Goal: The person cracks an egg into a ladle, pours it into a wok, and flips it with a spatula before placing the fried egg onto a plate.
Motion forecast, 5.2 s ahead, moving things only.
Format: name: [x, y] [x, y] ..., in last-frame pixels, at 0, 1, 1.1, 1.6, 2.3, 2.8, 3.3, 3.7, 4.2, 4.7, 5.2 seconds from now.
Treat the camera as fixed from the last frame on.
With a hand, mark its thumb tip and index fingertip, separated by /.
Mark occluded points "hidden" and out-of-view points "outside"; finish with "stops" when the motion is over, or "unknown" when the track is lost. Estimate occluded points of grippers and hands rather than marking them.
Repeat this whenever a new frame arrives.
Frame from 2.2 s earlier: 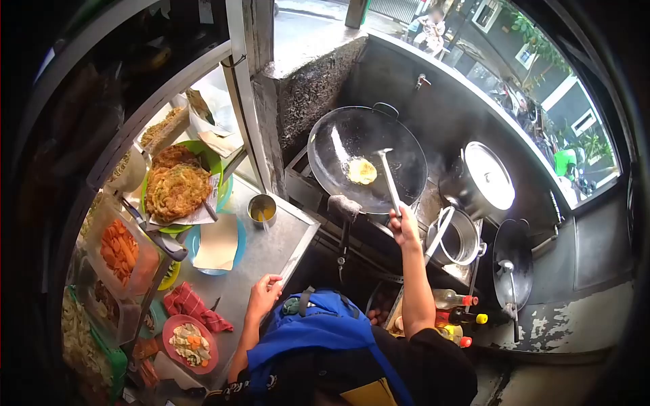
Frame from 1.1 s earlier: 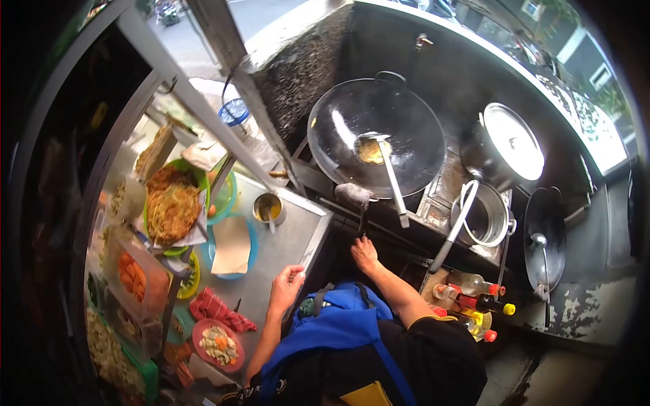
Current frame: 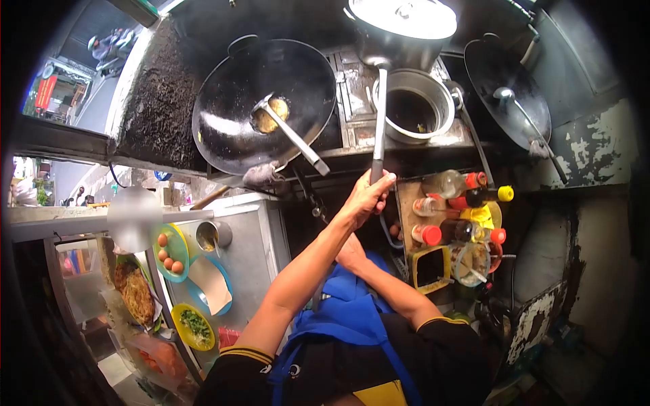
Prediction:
steel ladle with black grip: [381, 127] [305, 264] [304, 262] [310, 245] [314, 241] [306, 248] [323, 259] [330, 269] [336, 272] [342, 269] [341, 269]
egg with bright yellow yolk: hidden hidden hidden hidden [414, 231] [384, 233] [402, 210] [398, 187] stops
left hand: [394, 175]/[389, 178] [315, 309]/[309, 303] [316, 306]/[310, 299] [325, 295]/[316, 287] [325, 296]/[316, 289] [314, 300]/[309, 292] [315, 309]/[311, 303] [322, 309]/[321, 292] [326, 310]/[323, 292] [330, 306]/[326, 289] unknown
right hand: [328, 244]/[330, 241] [391, 248]/[396, 241] [396, 245]/[404, 238] [419, 232]/[432, 227] [406, 229]/[420, 228] [377, 231]/[386, 226] [390, 212]/[401, 198] [394, 192]/[398, 176] [393, 197]/[393, 188] [392, 198]/[392, 187] [392, 195]/[393, 181]

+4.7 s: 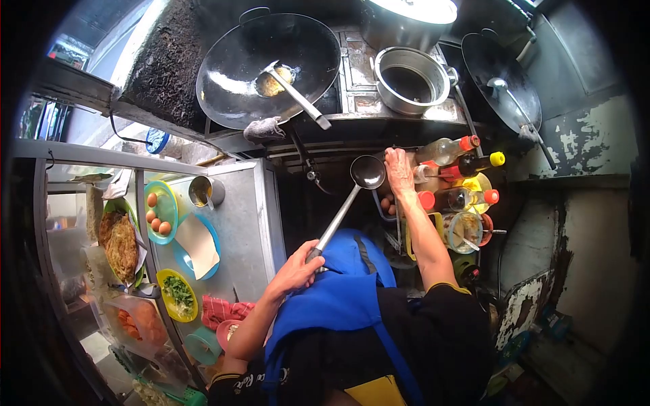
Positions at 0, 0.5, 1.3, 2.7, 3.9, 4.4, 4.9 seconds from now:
steel ladle with black grip: [341, 213] [341, 213] [340, 213] [334, 220] [368, 212] [368, 217] [368, 218]
egg with bright yellow yolk: [390, 154] [390, 153] [368, 163] [366, 172] [412, 178] [415, 183] [412, 184]
right hand: [387, 163]/[388, 151] [388, 159]/[390, 145] [364, 172]/[369, 159] [367, 159]/[377, 151] [448, 275]/[459, 268] [460, 239]/[461, 243] [458, 235]/[459, 237]

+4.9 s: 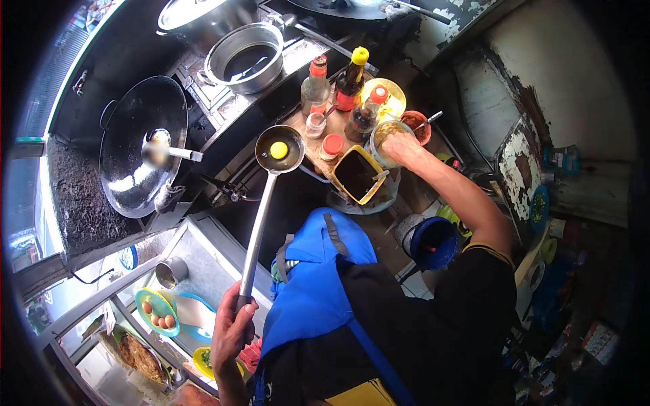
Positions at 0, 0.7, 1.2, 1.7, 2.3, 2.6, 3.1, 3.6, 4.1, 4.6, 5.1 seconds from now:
long metal spatula: [176, 151] [176, 151] [176, 151] [176, 151] [176, 151] [176, 151] [173, 148] [159, 137] [170, 149] [158, 183] [155, 185]
steel ladle with black grip: [262, 211] [262, 218] [262, 226] [238, 241] [214, 260] [207, 264] [189, 285] [169, 313] [145, 302] [122, 262] [127, 210]
egg with bright yellow yolk: [278, 150] [276, 152] [270, 156] [224, 172] [185, 203] [172, 211] [142, 246] [124, 277] [107, 267] [95, 224] [115, 173]
golden browned fried egg: [156, 149] [156, 149] [156, 149] [156, 149] [156, 149] [156, 149] [156, 149] [156, 149] [152, 164] [141, 181] [131, 198]
left hand: [252, 307]/[244, 283] [256, 309]/[247, 286] [259, 309]/[253, 287] [250, 319]/[245, 297] [242, 334]/[237, 312] [242, 341]/[236, 318] [241, 364]/[231, 346] [215, 369]/[207, 353] [182, 353]/[177, 339] [146, 305]/[148, 293] [142, 243]/[145, 234]
right hand: [391, 150]/[394, 151] [392, 151]/[396, 152] [286, 145]/[288, 140] [249, 155]/[254, 149] [214, 172]/[207, 172] [192, 183]/[172, 182] [181, 148]/[187, 147] [167, 142]/[165, 132] [184, 149]/[172, 143] [167, 179]/[157, 172] [163, 184]/[154, 175]

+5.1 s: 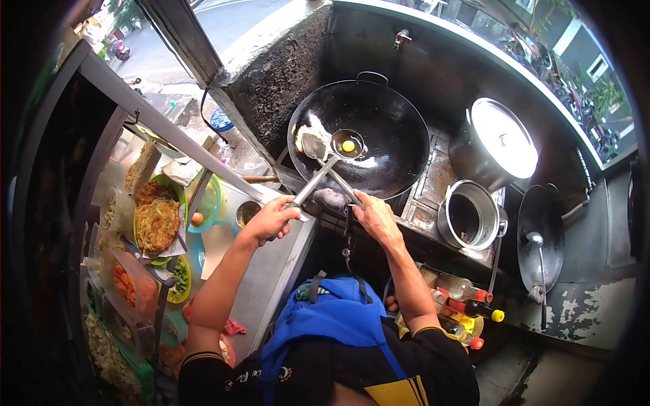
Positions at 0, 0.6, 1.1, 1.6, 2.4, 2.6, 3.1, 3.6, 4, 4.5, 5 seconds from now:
long metal spatula: [336, 178] [336, 177] [334, 176] [335, 177] [334, 177] [333, 177] [333, 177] [332, 177] [335, 180] [349, 181] [370, 174]
steel ladle with black grip: [319, 177] [328, 167] [327, 161] [332, 162] [331, 162] [331, 161] [332, 156] [322, 167] [317, 172] [304, 179] [303, 181]
left hand: [298, 213]/[299, 203] [314, 198]/[312, 186] [310, 193]/[307, 176] [312, 199]/[310, 181] [309, 206]/[309, 184] [308, 207]/[309, 185] [306, 206]/[308, 185] [315, 205]/[310, 191] [314, 202]/[314, 196] [308, 204]/[309, 200] [306, 207]/[307, 207]
right hand: [356, 209]/[358, 192] [355, 209]/[357, 193] [355, 210]/[358, 193] [354, 210]/[356, 193] [353, 211]/[355, 195] [353, 211]/[355, 195] [352, 211]/[354, 195] [350, 212]/[353, 194] [352, 212]/[356, 195] [372, 205]/[373, 188] [403, 178]/[396, 165]

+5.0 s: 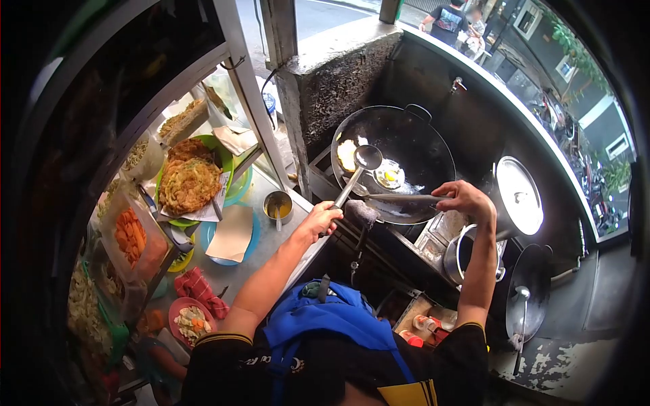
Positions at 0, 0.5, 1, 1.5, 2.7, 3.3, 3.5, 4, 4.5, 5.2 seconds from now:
long metal spatula: [404, 198] [404, 188] [422, 153] [423, 141] [411, 143] [403, 155] [390, 170] [299, 235] [265, 247] [270, 242]
steel ladle with black grip: [349, 187] [358, 182] [357, 163] [442, 212] [459, 246] [405, 246] stops
golden browned fried egg: [347, 155] [347, 155] [405, 123] [397, 123] [389, 126] [380, 122] [353, 135] [249, 214] [228, 234] [232, 224]
left hand: [342, 212]/[342, 212] [342, 209]/[343, 208] [330, 223]/[324, 201] [380, 260]/[386, 236] [432, 298]/[437, 272] [358, 270]/[351, 265] [358, 268]/[352, 265] [358, 268]/[354, 260] [332, 279]/[328, 274] [249, 266]/[241, 255]
right hand: [440, 208]/[435, 196] [433, 203]/[428, 188] [437, 180]/[432, 171] [438, 157]/[434, 148] [433, 155]/[425, 149] [429, 191]/[427, 175] [438, 215]/[433, 193] [375, 264]/[354, 245] [307, 261]/[296, 248] [306, 256]/[293, 245]

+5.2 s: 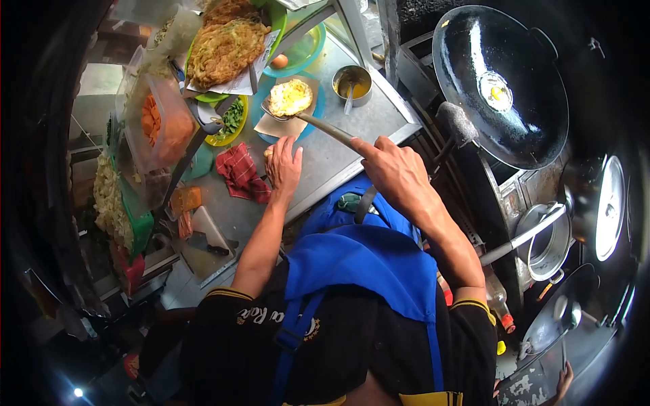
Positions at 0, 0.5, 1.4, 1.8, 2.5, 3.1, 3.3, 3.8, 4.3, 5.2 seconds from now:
long metal spatula: [327, 129] [313, 136] [466, 194] [541, 183] [539, 278] [521, 228] [529, 240] [541, 306] [539, 287] [558, 298]
steel ladle with black grip: [523, 238] [523, 238] [523, 238] [523, 238] [523, 238] [523, 238] [561, 299] [543, 267] [530, 245] [530, 245]
left hand: [301, 150]/[293, 136] [302, 152]/[295, 138] [385, 191]/[386, 185] [419, 185]/[418, 168] [422, 192]/[423, 178] [481, 268]/[492, 257] [484, 274]/[488, 269] [489, 273]/[490, 263] [459, 251]/[462, 237] [425, 225]/[433, 211]
right hand: [373, 160]/[358, 140] [352, 166]/[343, 148] [500, 305]/[516, 275] [523, 290]/[543, 269] [492, 339]/[510, 329] [479, 304]/[503, 291] [480, 315]/[502, 302] [509, 338]/[524, 336] [523, 316]/[531, 309] [519, 342]/[536, 337]

